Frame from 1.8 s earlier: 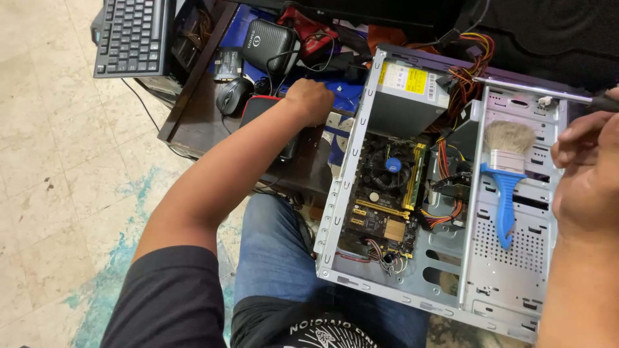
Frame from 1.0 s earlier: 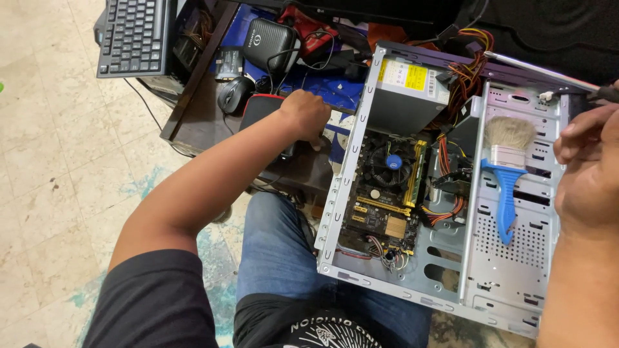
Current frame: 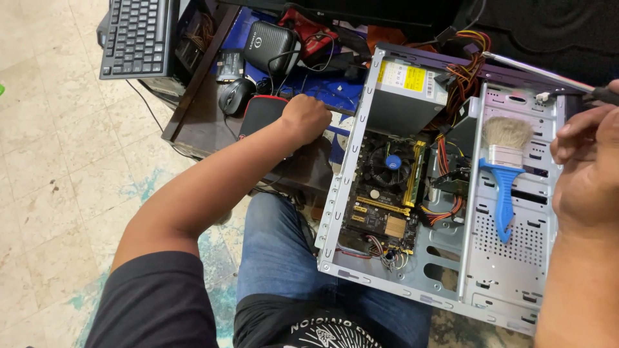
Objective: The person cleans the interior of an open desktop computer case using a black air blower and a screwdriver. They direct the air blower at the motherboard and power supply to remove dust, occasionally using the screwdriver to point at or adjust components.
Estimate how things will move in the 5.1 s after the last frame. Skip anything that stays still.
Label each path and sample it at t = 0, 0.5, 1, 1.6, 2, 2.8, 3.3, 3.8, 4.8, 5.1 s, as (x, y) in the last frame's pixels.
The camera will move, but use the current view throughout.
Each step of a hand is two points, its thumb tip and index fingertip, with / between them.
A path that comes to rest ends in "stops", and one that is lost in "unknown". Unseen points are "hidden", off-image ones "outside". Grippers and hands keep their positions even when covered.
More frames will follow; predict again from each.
long screwdriver with black wrapped handle: (595, 92) (593, 91) (592, 90) outside outside outside outside outside (578, 135) (596, 150)
left hand: (309, 120)/(309, 132) (309, 109)/(311, 123) (315, 112)/(311, 126) (323, 117)/(326, 110) (319, 89)/(333, 92) (499, 40)/(490, 40) (498, 63)/(495, 58) (490, 63)/(489, 53) (481, 65)/(484, 64) (488, 70)/(488, 67)
right hand: (612, 113)/(604, 88) (609, 111)/(598, 88) (606, 109)/(569, 126) outside (616, 115)/(594, 96) outside outside outside (572, 140)/(577, 129) (577, 149)/(586, 133)

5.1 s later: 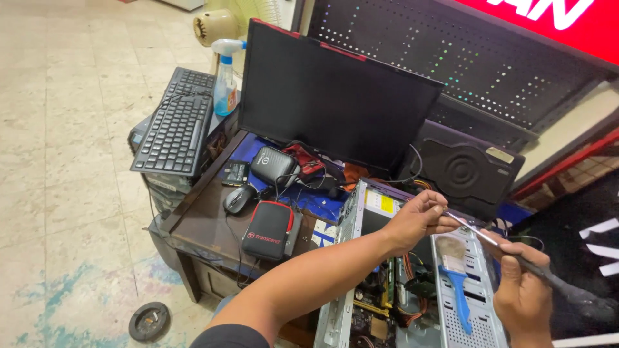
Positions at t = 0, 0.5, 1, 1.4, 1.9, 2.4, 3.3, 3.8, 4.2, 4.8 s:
long screwdriver with black wrapped handle: (517, 258) (519, 278) (513, 277) (510, 288) (475, 308) (493, 276) (485, 272) (481, 268) outside (502, 340)
left hand: (444, 207)/(444, 205) (452, 216)/(453, 215) (456, 224)/(458, 222) (452, 218)/(457, 215) (460, 226)/(458, 223) (469, 236)/(467, 234) (473, 242)/(471, 239) (476, 251)/(473, 249) (467, 237)/(459, 225) (450, 249)/(459, 252)
right hand: (508, 257)/(509, 248) (512, 280)/(517, 272) (508, 278)/(509, 268) (500, 285)/(500, 275) (469, 315)/(476, 296) (506, 305)/(496, 267) (504, 313)/(493, 269) (501, 300)/(487, 265) (485, 267)/(473, 238) (457, 315)/(422, 302)

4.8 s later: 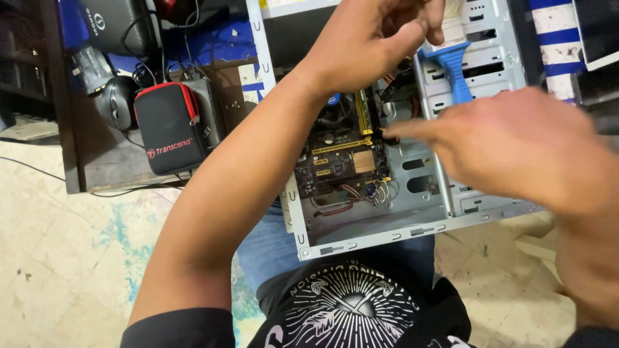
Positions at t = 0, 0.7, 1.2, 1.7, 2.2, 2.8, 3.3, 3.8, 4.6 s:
long screwdriver with black wrapped handle: (520, 139) (454, 126) (451, 125) (448, 134) (440, 124) (438, 143) (438, 145) (437, 144) (438, 152)
left hand: (414, 31)/(431, 32) (456, 90)/(446, 85) (434, 135)/(448, 113) (437, 170)/(424, 149) (438, 152)/(432, 145) (424, 166)/(428, 156) (413, 162)/(412, 158) (407, 164)/(404, 159) (408, 172)/(416, 167)
right hand: (443, 139)/(394, 133) (402, 167)/(391, 172) (408, 176)/(397, 170) (399, 175)/(392, 176) (385, 193)/(367, 179) (428, 173)/(443, 102) (426, 159)/(430, 135) (428, 156)/(427, 142) (414, 173)/(428, 145)

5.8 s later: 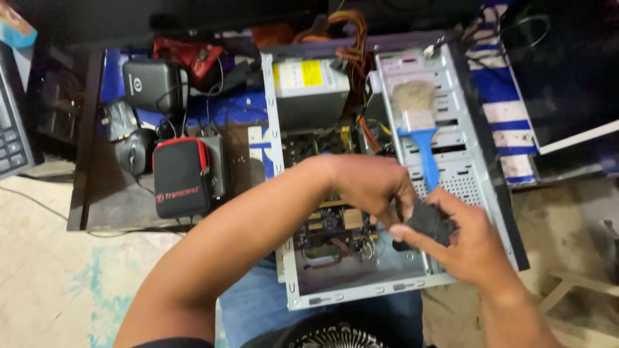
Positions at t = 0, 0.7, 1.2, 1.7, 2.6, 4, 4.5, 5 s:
long screwdriver with black wrapped handle: (418, 224) (424, 222) (419, 217) (423, 224) (409, 223) (407, 222) (403, 226) (438, 233)
left hand: (394, 236)/(401, 232) (391, 251)/(396, 236) (396, 232)/(393, 234) (389, 234)/(397, 235) (385, 241)/(389, 239) (229, 147)/(231, 155) (230, 154)/(234, 152) (244, 199)/(246, 196)
right hand: (397, 234)/(427, 230) (395, 231)/(418, 227) (407, 236)/(400, 202) (398, 236)/(408, 228) (391, 237)/(394, 222) (400, 226)/(406, 218) (397, 229)/(403, 220) (482, 250)/(483, 233)

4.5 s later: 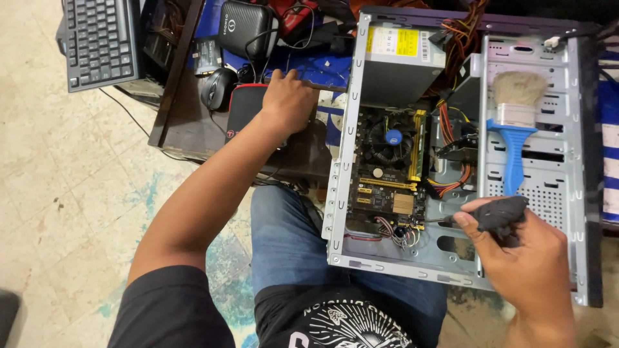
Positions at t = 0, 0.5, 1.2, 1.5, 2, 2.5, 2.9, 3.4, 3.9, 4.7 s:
long screwdriver with black wrapped handle: (469, 218) (511, 235) (501, 255) (482, 261) (451, 267) (461, 224) (449, 196) (464, 214) outside (444, 88)
left hand: (300, 109)/(304, 108) (319, 145)/(322, 143) (366, 186)/(376, 172) (358, 192)/(370, 186) (351, 219)/(361, 212) (349, 185)/(359, 171) (363, 174)/(373, 163) (384, 185)/(395, 175) (353, 155)/(360, 113) (378, 82)/(394, 48)
right hand: (462, 219)/(471, 212) (564, 264)/(566, 248) (585, 305)/(575, 282) (541, 317)/(540, 298) (470, 301)/(470, 280) (501, 248)/(435, 202) (501, 198)/(426, 166) (454, 195)/(392, 182) (436, 152)/(382, 128) (379, 110)/(382, 105)

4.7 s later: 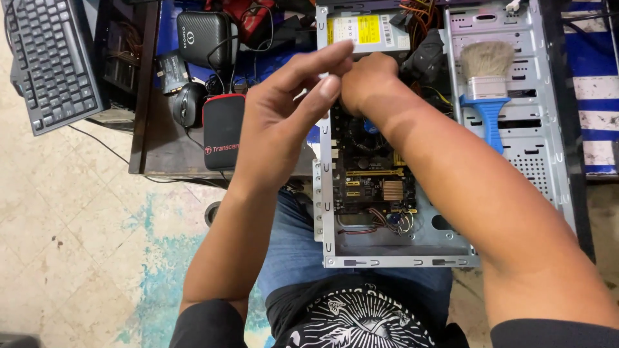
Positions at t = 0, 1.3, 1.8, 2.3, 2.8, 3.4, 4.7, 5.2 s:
long screwdriver with black wrapped handle: (414, 68) (379, 46) (368, 41) (358, 44) (362, 50) (364, 51) (358, 52) (358, 48)
left hand: (333, 85)/(345, 47) (396, 56)/(401, 26) (362, 58)/outside (348, 65)/(348, 32) (354, 74)/(353, 35) (337, 82)/(353, 28) (339, 77)/(345, 8) (347, 75)/(347, 16)
right hand: (353, 101)/(356, 95) (361, 140)/(353, 131) (386, 46)/(363, 16) (340, 67)/(372, 27) (342, 68)/(381, 57) (339, 72)/(365, 52) (346, 73)/(346, 34) (344, 67)/(366, 65)

